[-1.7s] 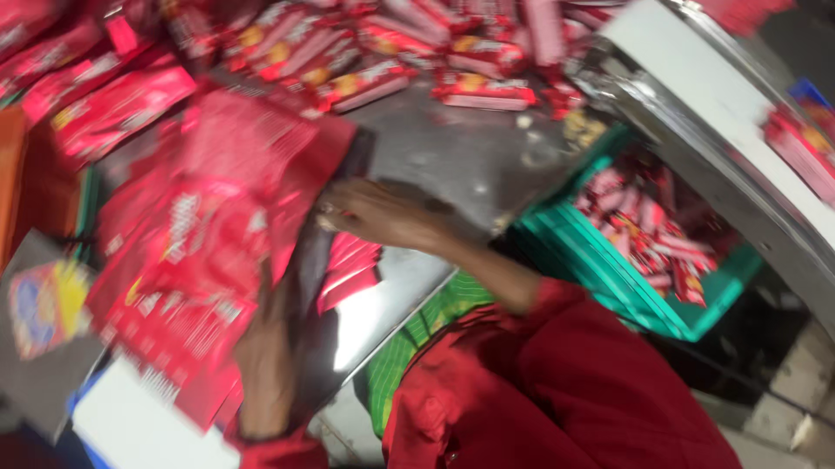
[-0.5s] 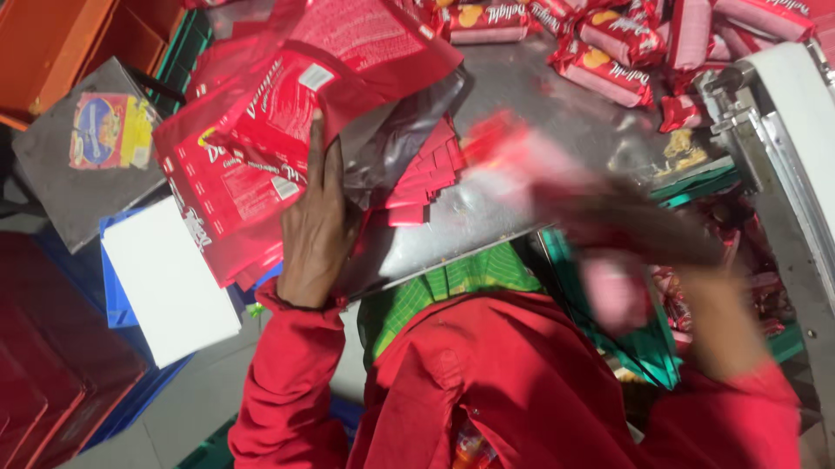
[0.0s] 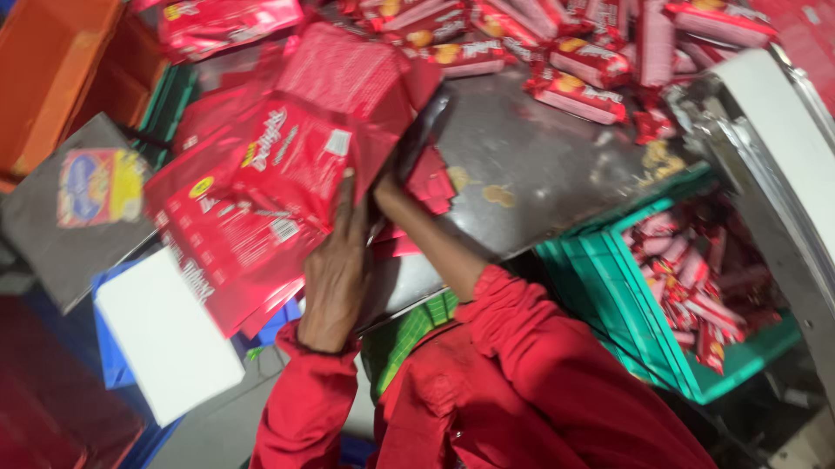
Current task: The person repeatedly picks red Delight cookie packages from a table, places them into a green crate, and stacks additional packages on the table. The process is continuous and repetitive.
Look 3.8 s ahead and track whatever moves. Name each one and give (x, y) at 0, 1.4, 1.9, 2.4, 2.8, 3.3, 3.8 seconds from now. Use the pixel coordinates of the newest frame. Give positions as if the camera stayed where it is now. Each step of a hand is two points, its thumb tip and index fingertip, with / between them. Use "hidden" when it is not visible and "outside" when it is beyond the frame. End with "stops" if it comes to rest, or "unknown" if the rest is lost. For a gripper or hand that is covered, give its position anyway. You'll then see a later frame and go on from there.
large red Delight pouch: (326, 124) (346, 121) (341, 117) (335, 117) (307, 118) (280, 115) (277, 115)
small red cookie pack: hidden hidden (778, 85) (678, 20) outside (353, 210) hidden
left hand: (358, 241)/(358, 191) (296, 240)/(291, 191) (314, 267)/(323, 212) (328, 240)/(310, 195) (333, 237)/(315, 182) (343, 240)/(320, 179) (350, 224)/(346, 181)
right hand: (347, 127)/(354, 118) (488, 218)/(470, 175) (418, 142)/(407, 113) (675, 47)/(699, 15) (604, 10)/outside (381, 197)/(364, 167) (375, 174)/(371, 134)

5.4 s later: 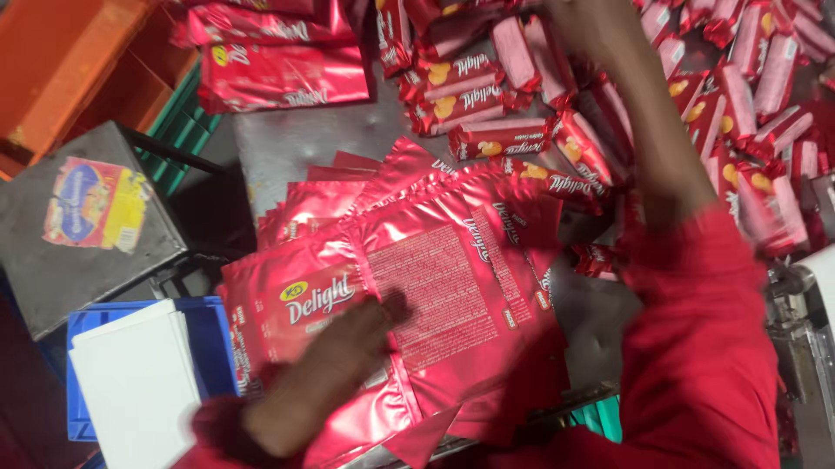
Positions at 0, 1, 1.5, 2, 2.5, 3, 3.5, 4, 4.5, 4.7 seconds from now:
large red Delight pouch: (398, 293) (393, 249) (439, 244) (437, 231) (427, 221) (422, 246) (464, 221) (453, 215) (428, 253) (435, 251)
small red cookie pack: hidden hidden hidden hidden outside (494, 358) hidden hidden hidden hidden
left hand: (384, 340)/(392, 309) (423, 308)/(419, 287) (405, 329)/(409, 303) (394, 335)/(404, 310) (379, 309)/(384, 286) (404, 334)/(412, 291) (458, 367)/(484, 318) (399, 354)/(422, 296) (329, 376)/(359, 318) (335, 368)/(361, 322)

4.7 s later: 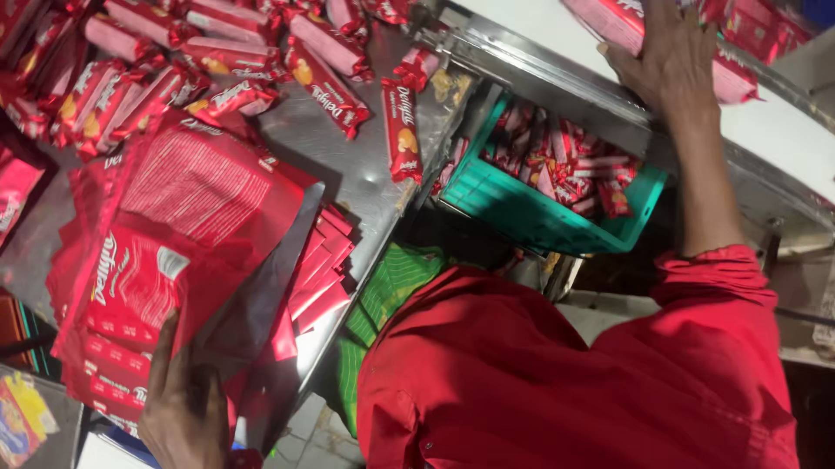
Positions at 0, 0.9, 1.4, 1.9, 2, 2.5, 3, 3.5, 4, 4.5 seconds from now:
large red Delight pouch: (196, 228) (208, 202) (173, 238) (178, 237) (172, 234) (169, 220) (174, 217) (173, 231) (176, 245) (165, 231)
small red cookie pack: hidden hidden (576, 23) (636, 60) (621, 39) (306, 272) hidden hidden hidden hidden
small red cookie pack: hidden hidden hidden (749, 105) (741, 92) (438, 278) hidden hidden hidden hidden
small red cookie pack: hidden hidden hidden hidden hidden hidden hidden hidden (762, 114) (589, 52)
left hand: (204, 371)/(183, 325) (305, 320)/(253, 271) (227, 379)/(191, 326) (218, 374)/(184, 324) (224, 369)/(181, 316) (235, 339)/(187, 284) (266, 328)/(219, 272) (242, 351)/(220, 276) (213, 373)/(212, 319) (176, 374)/(135, 320)
right hand: (601, 51)/outside (204, 214)/(215, 200) (404, 87)/(416, 67) (627, 77)/(661, 54) (624, 61)/(655, 40) (353, 226)/(335, 204) (235, 207)/(233, 181) (239, 271)/(200, 251) (536, 119)/(536, 88) (592, 100)/(601, 55)

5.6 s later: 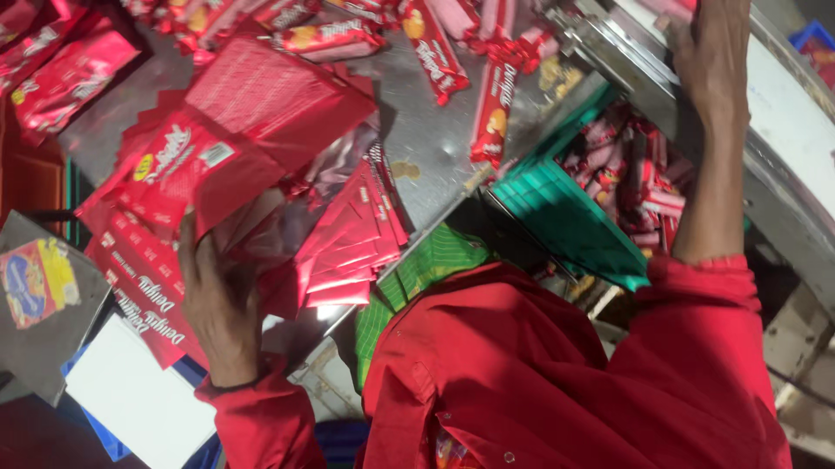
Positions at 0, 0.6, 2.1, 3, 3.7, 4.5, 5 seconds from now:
large red Delight pouch: hidden hidden (222, 174) (260, 160) (255, 144) (278, 113) (272, 131)
left hand: (241, 270)/(212, 229) (298, 269)/(294, 223) (258, 209)/(268, 218) (269, 248)/(272, 208) (266, 253)/(257, 208) (312, 241)/(287, 171) (290, 235)/(267, 161)

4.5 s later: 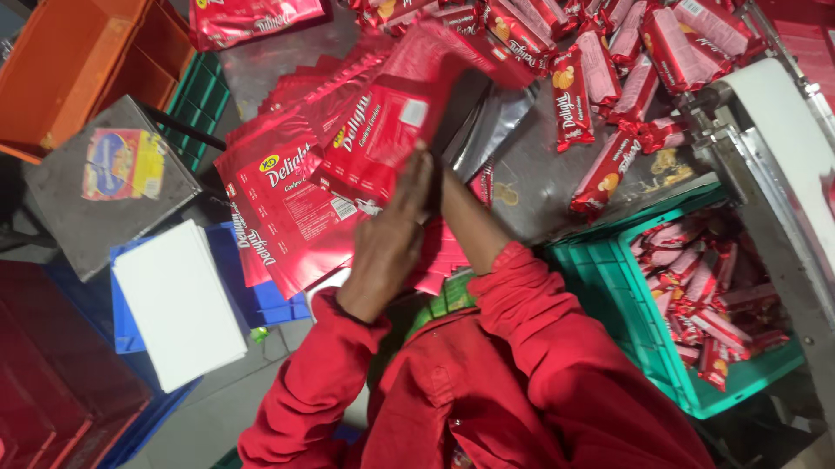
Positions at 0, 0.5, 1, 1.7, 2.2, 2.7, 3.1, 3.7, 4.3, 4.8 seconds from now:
large red Delight pouch: (417, 111) (410, 124) (384, 138) (378, 141) (396, 135) (409, 132) (412, 126) (405, 124) (402, 134) (402, 123)
small red cookie pack: hidden hidden outside outside (780, 86) (485, 190) hidden hidden hidden hidden
small red cookie pack: hidden hidden hidden outside (718, 301) (524, 266) hidden hidden hidden hidden
left hand: (407, 228)/(420, 160) (401, 214)/(424, 145) (328, 250)/(355, 198) (329, 225)/(324, 188) (351, 212)/(355, 144) (391, 240)/(404, 184) (400, 239)/(389, 168) (378, 250)/(406, 188) (339, 226)/(349, 178) (334, 237)/(358, 195)
right hand: (387, 127)/(391, 115) (368, 175)/(373, 164) (596, 174)/(608, 157) (829, 239)/outside (778, 124)/(794, 121) (498, 166)/(483, 184) (422, 134)/(432, 115) (389, 193)/(388, 171) (777, 141)/(830, 112) (427, 173)/(408, 161)

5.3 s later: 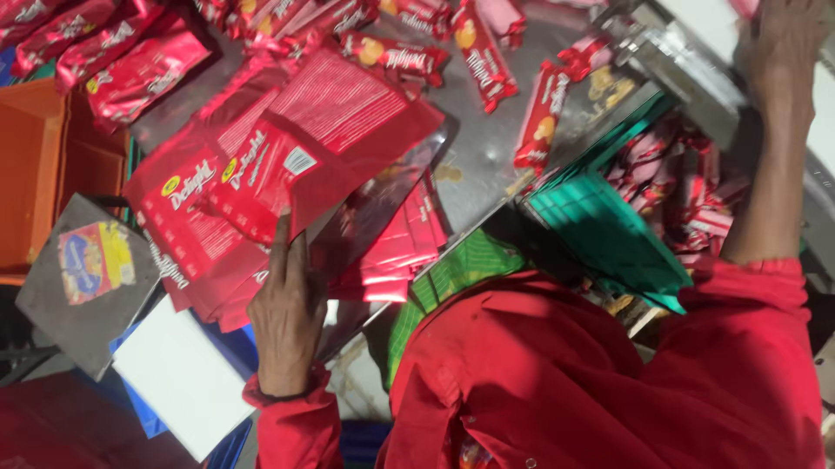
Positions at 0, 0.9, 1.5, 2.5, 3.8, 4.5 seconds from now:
large red Delight pouch: (320, 137) (328, 137) (297, 157) (335, 191) (320, 175) (334, 175)
small red cookie pack: hidden hidden hidden outside (412, 213) hidden
left hand: (306, 280)/(295, 231) (338, 274)/(337, 211) (316, 249)/(324, 244) (350, 306)/(328, 272) (403, 276)/(369, 218) (426, 259)/(410, 213)
right hand: (754, 20)/outside (394, 192)/(382, 175) (377, 242)/(316, 163) (780, 83)/outside (410, 150)/(406, 121) (408, 179)/(417, 156)

